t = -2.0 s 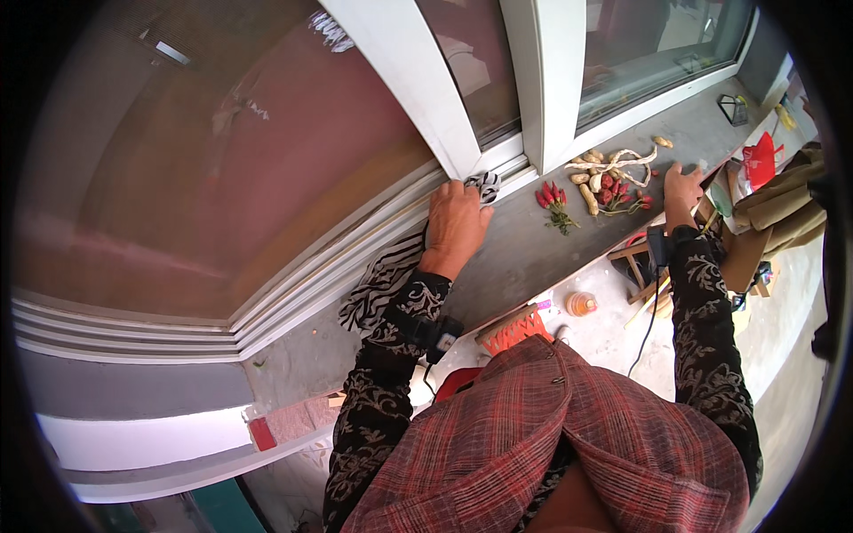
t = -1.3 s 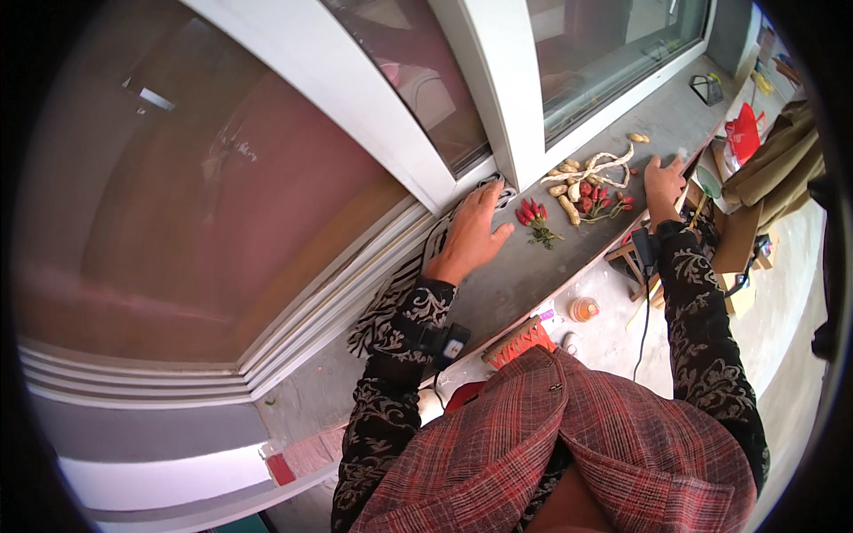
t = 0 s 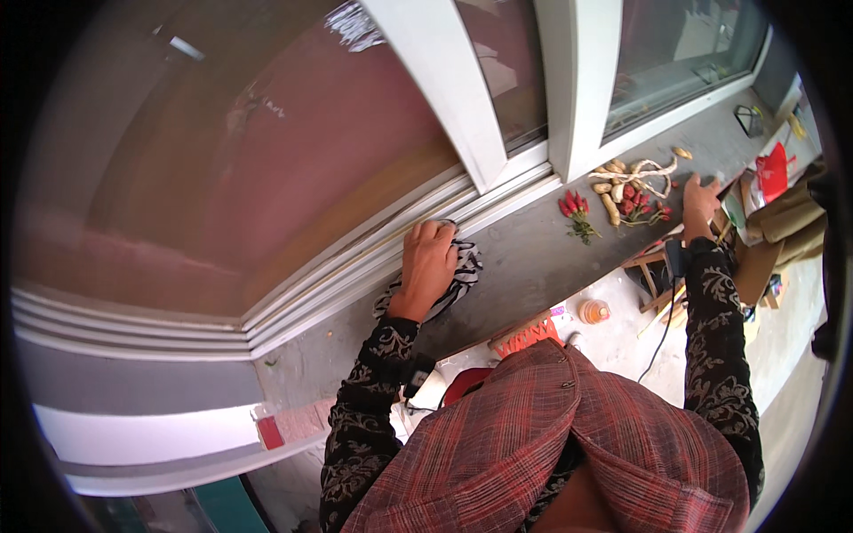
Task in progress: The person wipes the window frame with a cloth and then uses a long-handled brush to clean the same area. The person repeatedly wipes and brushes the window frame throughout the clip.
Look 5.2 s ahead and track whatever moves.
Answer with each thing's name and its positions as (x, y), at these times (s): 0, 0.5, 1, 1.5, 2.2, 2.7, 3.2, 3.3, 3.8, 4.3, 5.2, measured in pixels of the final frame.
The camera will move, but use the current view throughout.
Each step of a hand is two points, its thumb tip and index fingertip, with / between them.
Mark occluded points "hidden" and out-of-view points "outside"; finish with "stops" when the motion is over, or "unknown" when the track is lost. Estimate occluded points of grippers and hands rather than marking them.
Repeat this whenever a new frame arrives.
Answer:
black-and-white striped cloth: (460, 266) (425, 285) (397, 313) (353, 332) (322, 329) (315, 334) (312, 337) (308, 344) (290, 355) (279, 360) (289, 363)
left hand: (454, 247)/(453, 226) (466, 258)/(450, 231) (389, 284)/(357, 263) (327, 304)/(308, 295) (274, 334)/(274, 336) (304, 321)/(289, 312) (303, 332)/(305, 316) (294, 334)/(297, 322) (260, 345)/(256, 348) (250, 356)/(241, 362) (263, 355)/(262, 345)
right hand: (694, 173)/(717, 179) (702, 169)/(722, 175) (708, 169)/(725, 177) stops

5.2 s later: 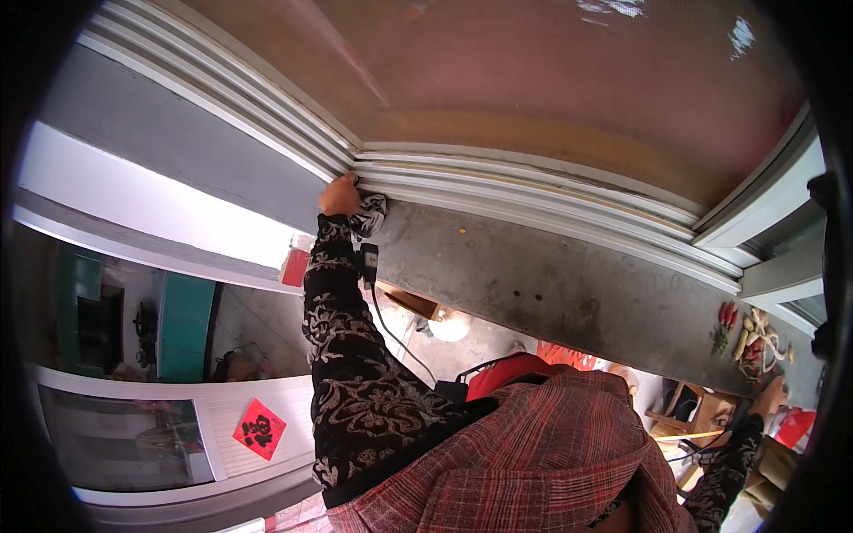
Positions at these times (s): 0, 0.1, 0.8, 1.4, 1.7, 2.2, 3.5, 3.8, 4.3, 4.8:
black-and-white striped cloth: (369, 212) (371, 212) (420, 224) (407, 223) (424, 225) (531, 244) (672, 283) (665, 287) (580, 268) (476, 245)
left hand: (350, 187)/(354, 175) (353, 190)/(359, 175) (424, 196)/(429, 181) (410, 195)/(417, 183) (438, 200)/(440, 183) (553, 218)/(557, 213) (707, 270)/(714, 259) (695, 266)/(704, 255) (595, 240)/(609, 219) (493, 210)/(498, 205)

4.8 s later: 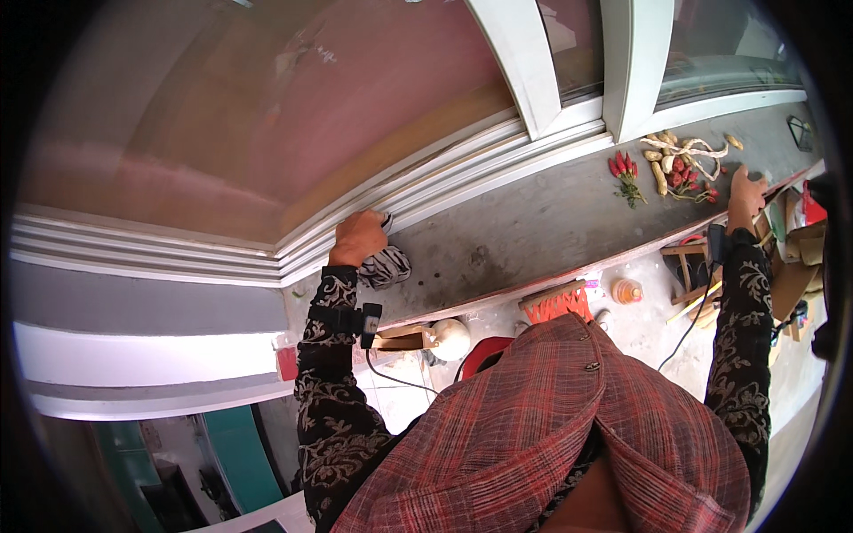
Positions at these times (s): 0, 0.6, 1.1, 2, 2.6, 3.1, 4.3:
black-and-white striped cloth: (384, 264) (462, 227) (488, 181) (322, 267) (292, 267) (267, 292) (313, 292)
left hand: (377, 233)/(383, 226) (472, 188)/(467, 183) (448, 158)/(468, 105) (278, 264)/(283, 242) (256, 263)/(246, 260) (231, 288)/(228, 293) (289, 286)/(282, 289)
right hand: (742, 166)/(763, 179) (736, 166)/(757, 178) (736, 165)/(757, 177) (760, 177)/(781, 189) (778, 184)/(792, 200) (785, 178)/(788, 199) (783, 177)/(798, 190)

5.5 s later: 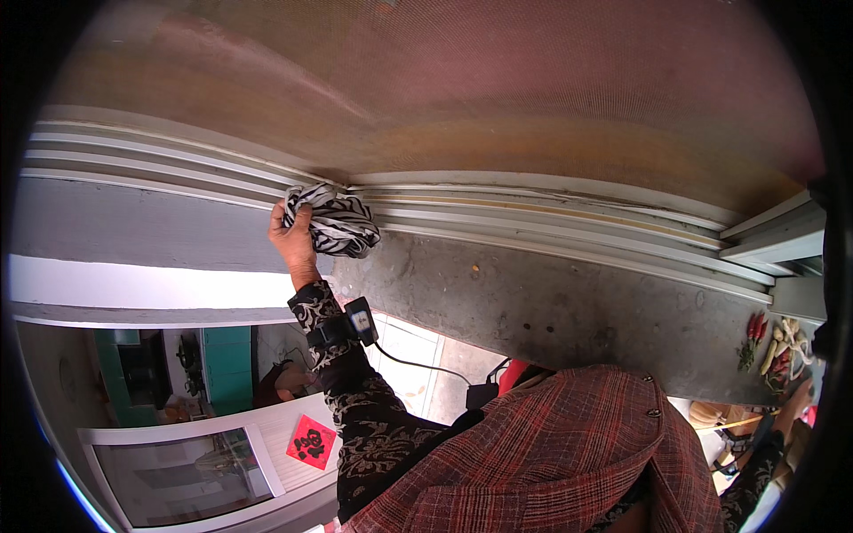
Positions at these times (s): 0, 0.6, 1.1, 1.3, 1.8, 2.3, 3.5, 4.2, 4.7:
black-and-white striped cloth: (335, 221) (342, 229) (362, 235) (361, 236) (363, 236) (354, 234) (424, 248) (490, 257) (568, 306)
left hand: (306, 205)/(295, 198) (312, 202)/(302, 206) (348, 218)/(345, 207) (343, 217)/(342, 203) (344, 215)/(344, 202) (343, 205)/(344, 199) (431, 212)/(435, 198) (515, 213)/(517, 203) (634, 254)/(665, 225)

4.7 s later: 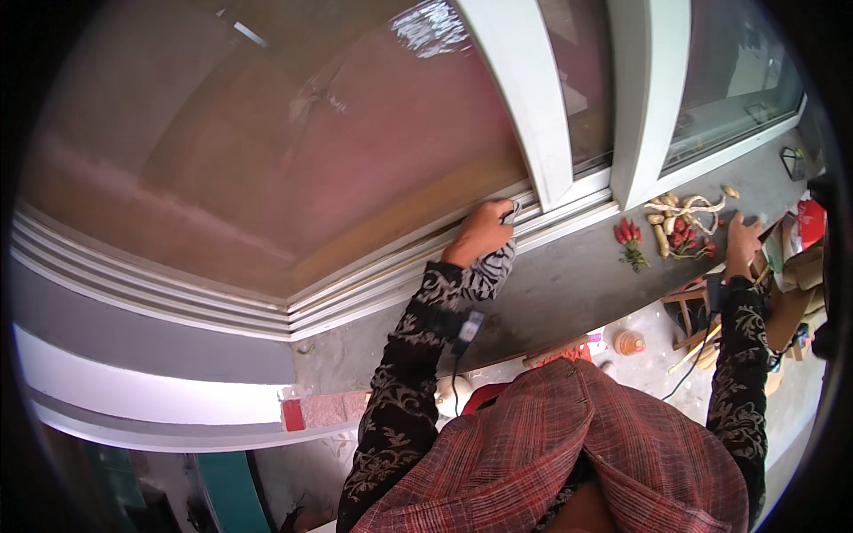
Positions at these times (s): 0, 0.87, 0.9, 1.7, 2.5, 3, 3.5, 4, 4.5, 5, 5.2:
black-and-white striped cloth: (489, 266) (487, 254) (487, 257) (493, 241) (501, 229) (474, 244) (439, 252) (438, 253) (439, 254) (436, 257) (451, 247)
left hand: (503, 226)/(512, 209) (458, 250)/(462, 206) (459, 254)/(463, 210) (489, 211)/(480, 202) (540, 218)/(536, 203) (472, 239)/(471, 229) (481, 258)/(468, 233) (458, 252)/(447, 233) (473, 238)/(466, 222) (440, 228)/(435, 217) (449, 212)/(445, 208)
right hand: (740, 214)/(760, 221) (725, 214)/(745, 220) (726, 214)/(745, 221) (723, 214)/(742, 221) (721, 215)/(741, 223) (721, 215)/(740, 221) (719, 213)/(737, 222) (708, 218)/(724, 218) (704, 216)/(723, 222) (697, 212)/(717, 220) (695, 212)/(715, 220)

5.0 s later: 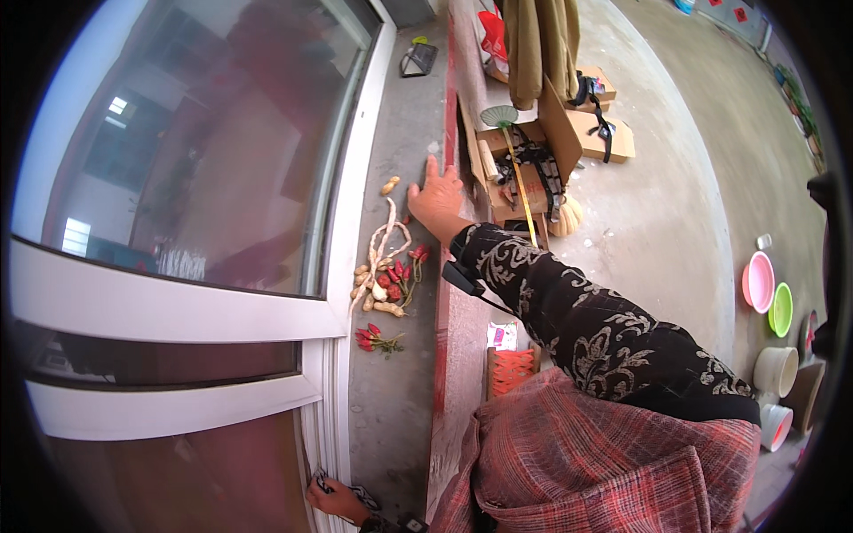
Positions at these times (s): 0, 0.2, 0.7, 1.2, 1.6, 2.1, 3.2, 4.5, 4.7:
black-and-white striped cloth: (349, 494) (342, 484) outside outside outside outside (326, 439) (333, 447) (332, 459)
green fly swatter with long yellow handle: (524, 196) (524, 196) (524, 196) (524, 196) (509, 183) (522, 199) outside (169, 482) (194, 529)
left hand: (323, 480)/(313, 478) (308, 473)/(305, 471) outside outside outside outside (352, 449)/(320, 442) (297, 406)/(303, 409) (297, 433)/(304, 434)
right hand: (413, 188)/(435, 157) (411, 190)/(433, 160) (510, 161)/(510, 166) (518, 239)/(519, 245) (518, 239)/(518, 244) (537, 251)/(538, 254) (325, 425)/(320, 425) (289, 426)/(261, 421) (320, 401)/(300, 395)

